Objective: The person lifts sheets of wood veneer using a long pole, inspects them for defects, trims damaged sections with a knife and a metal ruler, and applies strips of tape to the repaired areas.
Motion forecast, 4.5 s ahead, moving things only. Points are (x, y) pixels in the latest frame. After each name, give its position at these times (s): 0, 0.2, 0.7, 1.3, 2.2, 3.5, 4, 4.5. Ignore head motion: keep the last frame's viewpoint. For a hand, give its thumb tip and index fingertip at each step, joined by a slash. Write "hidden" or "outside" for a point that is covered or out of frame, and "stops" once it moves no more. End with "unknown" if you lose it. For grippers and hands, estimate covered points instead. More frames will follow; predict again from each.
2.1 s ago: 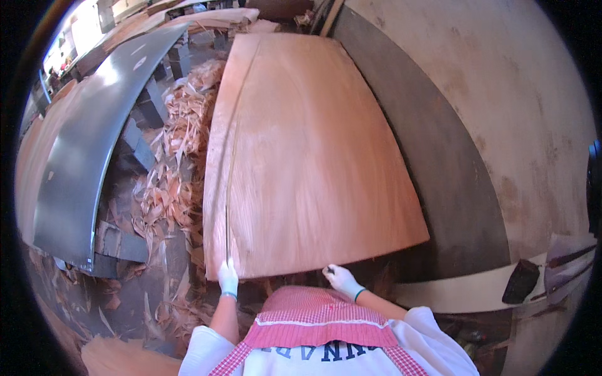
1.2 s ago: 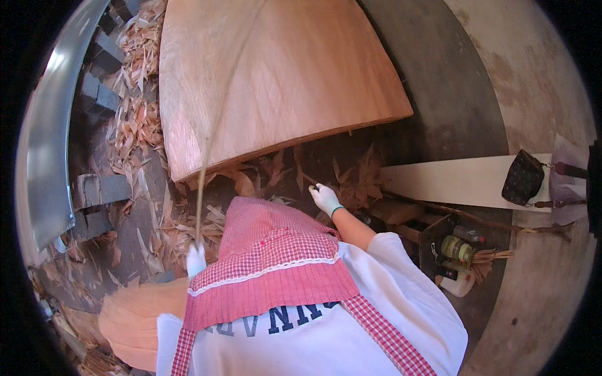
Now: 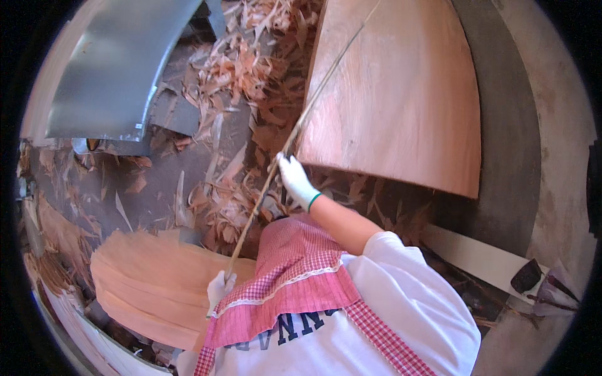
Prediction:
long bamboo pole: (301, 122) (300, 107) (313, 108) (317, 98) (275, 53) hidden hidden hidden
black-handled knife: (284, 156) (331, 199) hidden hidden (295, 147) hidden (59, 159) (46, 152)
left hand: (233, 276)/(228, 279) (243, 230)/(236, 234) (279, 195)/(271, 201) (279, 193)/(271, 198) (228, 206)/(223, 213) (43, 184)/(48, 185) (34, 193)/(36, 197) (30, 183)/(31, 186)
right hand: (279, 156)/(275, 164) (323, 174)/(320, 176) (353, 169)/(347, 177) (364, 155)/(361, 157) (290, 141)/(291, 150) (72, 203)/(76, 207) (58, 157)/(59, 162) (44, 148)/(45, 152)

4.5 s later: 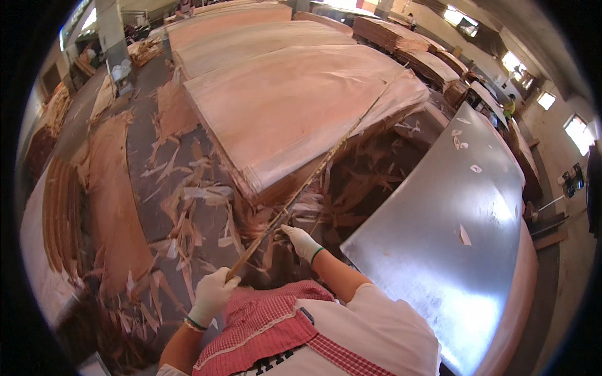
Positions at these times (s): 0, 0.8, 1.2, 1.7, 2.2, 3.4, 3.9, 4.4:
long bamboo pole: (331, 153) (270, 92) (258, 92) (258, 112) (269, 94) (218, 96) (194, 125) hidden
black-handled knife: (284, 236) (275, 184) (272, 166) (251, 169) (225, 91) (201, 92) (229, 100) (235, 91)
large veneer sheet with holes: (296, 102) (296, 102) (296, 102) (256, 108) (251, 60) (231, 63) (225, 74) (232, 65)
left hand: (238, 279)/(230, 279) (219, 151)/(214, 156) (217, 126)/(212, 129) (208, 148)/(206, 151) (202, 136)/(201, 139) (195, 119)/(194, 122) (215, 112)/(212, 117) (170, 100)/(181, 104)
right hand: (286, 225)/(280, 231) (274, 190)/(268, 193) (265, 163)/(263, 168) (248, 169)/(251, 172) (222, 89)/(221, 93) (198, 90)/(208, 93) (224, 100)/(225, 103) (232, 93)/(234, 95)

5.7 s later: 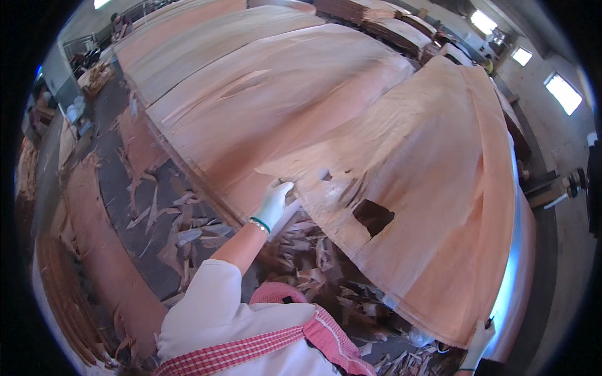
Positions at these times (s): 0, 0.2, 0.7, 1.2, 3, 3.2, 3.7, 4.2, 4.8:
long bamboo pole: hidden hidden hidden hidden (469, 346) (468, 342) (483, 341) (485, 335) (485, 336)
black-handled knife: (489, 323) (500, 321) (502, 323) (492, 323) (459, 364) (454, 372) (478, 349) (482, 339) (482, 341)
large veneer sheet with holes: (419, 179) (451, 203) (478, 224) (472, 229) (483, 237) (488, 239) (491, 237) (493, 235) (498, 237)
left hand: (292, 182)/(293, 178) (331, 206)/(330, 201) (402, 263)/(402, 260) (401, 271)/(399, 270) (427, 304)/(429, 289) (425, 304)/(427, 289) (423, 304)/(426, 289) stops
right hand: (480, 322)/(482, 320) (493, 322)/(493, 323) (499, 321)/(496, 324) (489, 321)/(489, 322) (456, 366)/(462, 365) (453, 372)/(457, 373) (476, 350)/(478, 352) (480, 341)/(481, 343) (480, 342)/(480, 345)

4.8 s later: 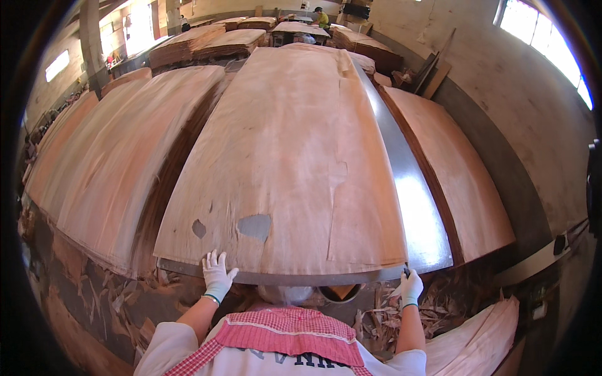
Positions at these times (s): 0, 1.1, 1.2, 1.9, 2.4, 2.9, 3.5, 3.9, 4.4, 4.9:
long bamboo pole: (406, 263) (425, 186) (405, 187) (240, 185) (219, 188) (238, 155) (239, 154) (251, 164) (320, 163) (317, 171)
black-handled knife: (406, 272) (457, 284) (429, 276) (322, 274) (363, 279) (367, 276) (373, 272) (372, 307) outside outside
large veneer sheet with holes: (287, 150) (312, 162) (308, 164) (291, 178) (286, 182) (302, 163) (320, 181) (337, 175) stops
left hand: (236, 271)/(223, 253) (233, 271)/(220, 254) (232, 271)/(219, 254) (221, 240)/(223, 247) (174, 250)/(184, 256) (180, 256)/(183, 258) (173, 253)/(177, 257) (207, 243)/(209, 256) (304, 238)/(303, 242) (289, 268)/(288, 271)
right hand: (404, 274)/(408, 276) (454, 288)/(460, 288) (425, 277)/(430, 278) (312, 275)/(309, 275) (373, 264)/(369, 266) (371, 267)/(372, 269) (366, 268)/(365, 270) (373, 302)/(366, 302) outside outside

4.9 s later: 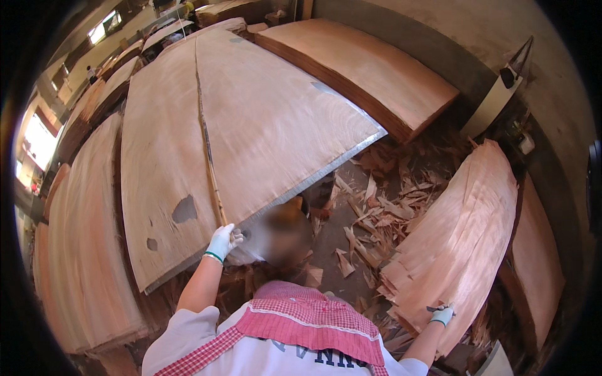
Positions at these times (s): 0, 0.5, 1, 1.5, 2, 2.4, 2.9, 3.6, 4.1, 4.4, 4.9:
long bamboo pole: (204, 132) (184, 80) stops
black-handled knife: (437, 308) (485, 222) (497, 99) (482, 80) (426, 30) (380, 5) outside outside (225, 23) (225, 36) (227, 40)
narrow veneer patch strip: (470, 249) (483, 190) (447, 101) (459, 99) (416, 59) (377, 34) (315, 12) outside (238, 33) (242, 42) (242, 43)
left hand: (231, 223)/(233, 226) (305, 220)/(304, 219) (395, 132)/(385, 106) (437, 99)/(440, 99) (415, 69)/(409, 66) (384, 56)/(383, 55) (305, 31)/(300, 33) (249, 17)/(245, 16) (250, 34)/(247, 33) (253, 44)/(250, 44) (254, 45)/(252, 45)
right hand: (455, 301)/(451, 304) (475, 216)/(477, 214) (499, 73)/(496, 74) (485, 59)/(484, 62) (421, 15)/(421, 18) outside outside outside (226, 25)/(225, 26) (226, 38)/(225, 38) (229, 41)/(228, 41)

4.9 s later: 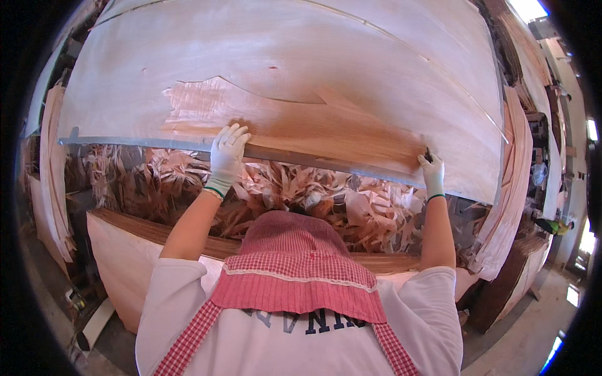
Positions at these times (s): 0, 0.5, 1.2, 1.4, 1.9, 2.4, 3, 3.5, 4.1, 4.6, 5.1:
black-handled knife: (428, 156) (428, 158) (351, 153) (354, 141) (246, 136) (251, 106) (282, 110) (345, 120) (425, 179) (422, 147) (343, 134)
narrow veneer patch strip: (296, 124) (293, 128) (281, 129) (268, 130) (252, 124) stops
tapered veneer offcut: hidden hidden hidden hidden hidden hidden hidden hidden hidden (370, 111) (285, 170)
left hand: (243, 141)/(248, 135) (241, 143)/(246, 137) (233, 131)/(235, 118) (204, 113)/(204, 103) (220, 109)/(207, 98) (222, 111)/(201, 92) (217, 113)/(205, 92) (300, 125)/(295, 102) (326, 133)/(324, 111) (326, 133)/(326, 128) (233, 104)/(219, 84)
right hand: (419, 156)/(423, 159) (417, 160)/(422, 162) (349, 164)/(354, 158) (351, 148)/(358, 148) (252, 146)/(258, 143) (254, 112)/(264, 109) (282, 114)/(291, 112) (349, 123)/(358, 121) (417, 176)/(427, 172) (413, 138)/(411, 141) (333, 143)/(339, 141)

